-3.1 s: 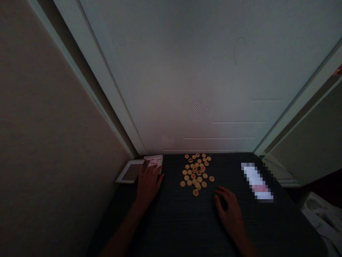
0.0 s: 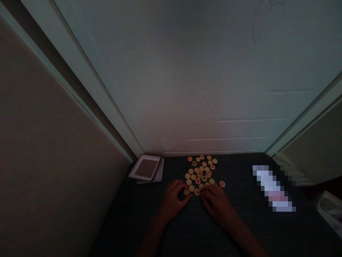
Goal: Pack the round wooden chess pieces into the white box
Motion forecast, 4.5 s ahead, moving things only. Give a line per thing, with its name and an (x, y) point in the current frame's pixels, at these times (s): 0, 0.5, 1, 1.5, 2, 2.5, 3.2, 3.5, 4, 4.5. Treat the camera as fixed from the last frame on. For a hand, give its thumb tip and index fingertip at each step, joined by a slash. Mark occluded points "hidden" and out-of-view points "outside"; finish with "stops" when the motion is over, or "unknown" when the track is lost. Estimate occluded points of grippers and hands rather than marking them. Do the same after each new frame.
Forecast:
round wooden chess piece: (204, 191) (215, 210) (223, 174) (221, 168) stops
round wooden chess piece, red character: hidden (209, 173) (209, 173) (209, 173) (209, 173) (209, 173) (209, 173) (223, 173) stops
round wooden chess piece, dark character: hidden hidden hidden (193, 176) (190, 168) (180, 172) stops
left hand: (190, 195)/(189, 189) (190, 196)/(189, 191) (189, 195)/(189, 191) (196, 183)/(197, 179) (189, 172)/(191, 170) (181, 177)/(183, 174) (195, 189)/(196, 185) (200, 200)/(198, 183) (195, 172)/(196, 163) (204, 171)/(203, 160)
right hand: (204, 199)/(198, 196) (216, 217)/(213, 208) (222, 178)/(221, 175) (222, 170)/(221, 167) (224, 169)/(223, 167) (225, 168)/(223, 167) (213, 174)/(211, 172) (224, 178)/(222, 174) (226, 176)/(224, 173) (226, 176)/(224, 171)

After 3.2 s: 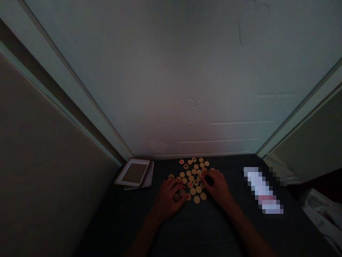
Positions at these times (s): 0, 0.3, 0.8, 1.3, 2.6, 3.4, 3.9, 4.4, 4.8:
round wooden chess piece, red character: (214, 188) (214, 188) (214, 188) (214, 188) (215, 185) (215, 184) (219, 184) (223, 192) (223, 189)
round wooden chess piece, red character: (201, 177) (215, 177) stops
round wooden chess piece, red character: (188, 197) (188, 197) (188, 193) (189, 193) (189, 189) (188, 187) stops
left hand: (186, 195)/(187, 190) (191, 206)/(189, 188) (186, 177)/(187, 167) (196, 175)/(195, 164) (191, 195)/(188, 169) (205, 193)/(201, 171) (188, 198)/(192, 195) (186, 196)/(189, 195) (185, 195)/(189, 193)
right hand: (204, 178)/(203, 176) (215, 182)/(214, 178) (217, 180)/(216, 177) (218, 180)/(216, 175) (213, 190)/(213, 174) (215, 190)/(215, 185) (222, 185)/(217, 181) (224, 195)/(220, 191) (225, 189)/(221, 183)

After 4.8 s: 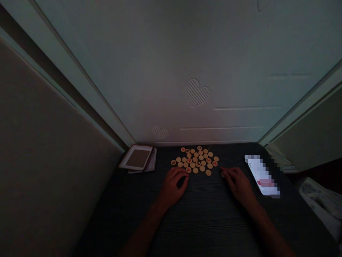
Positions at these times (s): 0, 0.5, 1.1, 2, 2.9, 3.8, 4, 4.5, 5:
round wooden chess piece, red character: (215, 163) (215, 165) (223, 176) (223, 175) (223, 175) (223, 175) (223, 175) (223, 181) (224, 181)
round wooden chess piece, red character: (189, 170) (189, 170) (189, 170) (189, 170) (190, 181) (182, 173) (181, 170) (215, 189) (217, 182)
left hand: (187, 178)/(190, 176) (181, 175)/(184, 173) (181, 174)/(184, 172) (181, 174)/(184, 172) (192, 186)/(193, 181) (182, 172)/(183, 172) (183, 173)/(182, 167) (216, 192)/(218, 188) (218, 187)/(218, 181)
right hand: (225, 174)/(221, 169) (214, 168)/(213, 165) (222, 183)/(222, 177) (229, 172)/(230, 170) (228, 179)/(225, 175) (222, 180)/(222, 175) (222, 179)/(222, 175) (224, 184)/(222, 180) (227, 188)/(224, 182)

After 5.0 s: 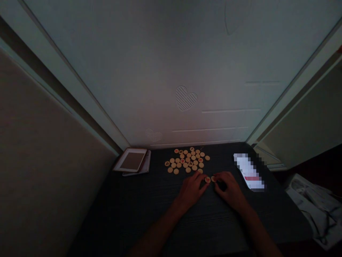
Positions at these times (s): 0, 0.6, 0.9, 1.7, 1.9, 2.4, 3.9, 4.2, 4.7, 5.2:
round wooden chess piece, red character: (200, 171) (200, 172) (198, 181) (202, 182) stops
round wooden chess piece: (194, 168) (194, 168) (194, 168) (194, 168) (194, 168) (195, 168) (200, 187) (213, 176) (225, 181) (223, 185)
round wooden chess piece, dark character: (188, 170) (188, 170) (188, 170) (188, 170) (188, 170) (188, 170) (188, 170) (189, 170) (188, 177) (187, 176)
left hand: (208, 185)/(209, 179) (199, 179)/(202, 172) (201, 185)/(201, 184) (204, 181)/(205, 180) (204, 180)/(204, 179) (195, 177)/(198, 169) (199, 194)/(198, 178) (187, 178)/(191, 171) stops
right hand: (217, 185)/(214, 180) (217, 182)/(215, 178) (218, 182)/(215, 178) (219, 181)/(216, 177) (219, 182)/(215, 178) (219, 182)/(215, 178) (205, 193)/(199, 188) (214, 181)/(212, 175) (227, 180)/(226, 178) (223, 186)/(223, 183)

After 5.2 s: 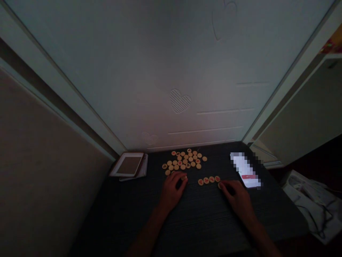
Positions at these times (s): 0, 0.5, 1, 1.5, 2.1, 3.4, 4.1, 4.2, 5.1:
round wooden chess piece, dark character: (165, 166) (165, 166) (165, 166) (165, 166) (165, 166) (165, 166) (164, 167) (166, 169) (193, 189)
round wooden chess piece, dark character: (185, 178) (182, 172) (182, 178) (195, 188) (202, 195) (214, 188) stops
left hand: (186, 181)/(188, 176) (176, 171)/(181, 168) (183, 177)/(182, 175) (196, 190)/(199, 182) (200, 198)/(201, 193) (198, 196)/(203, 190) (177, 179)/(179, 170) (170, 175)/(172, 167) (193, 193)/(195, 187)
right hand: (221, 186)/(221, 184) (225, 185)/(223, 184) (227, 185)/(225, 183) (219, 192)/(215, 186) (204, 203)/(201, 196) (216, 199)/(214, 189) (221, 200)/(218, 193) (222, 200)/(219, 193) (225, 198)/(222, 193)

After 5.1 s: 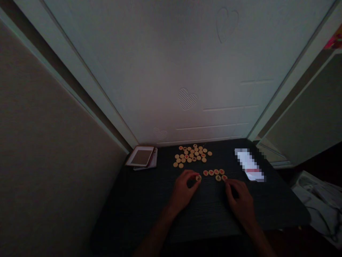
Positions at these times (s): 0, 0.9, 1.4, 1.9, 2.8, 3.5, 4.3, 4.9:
round wooden chess piece: (209, 153) (209, 153) (209, 153) (209, 153) (209, 153) (209, 153) (209, 153) (214, 181)
round wooden chess piece, dark character: (198, 178) (212, 178) (213, 179) (213, 179) (213, 179) (213, 179) (213, 179) hidden
round wooden chess piece: (181, 166) (181, 166) (181, 165) (186, 178) (190, 178) (207, 180) stops
round wooden chess piece, dark character: (194, 159) (194, 159) (194, 159) (194, 159) (194, 159) (194, 159) (194, 159) (194, 184)
left hand: (199, 181)/(200, 175) (213, 183)/(215, 181) (183, 171)/(184, 165) (186, 184)/(187, 181) (190, 176)/(191, 175) (206, 177)/(206, 178) (196, 171)/(199, 162) (193, 191)/(198, 189)
right hand: (228, 186)/(225, 182) (222, 188)/(218, 180) (223, 188)/(219, 181) (222, 190)/(220, 183) (223, 190)/(220, 184) (219, 191)/(215, 181) (210, 156)/(207, 155) (217, 183)/(214, 177)

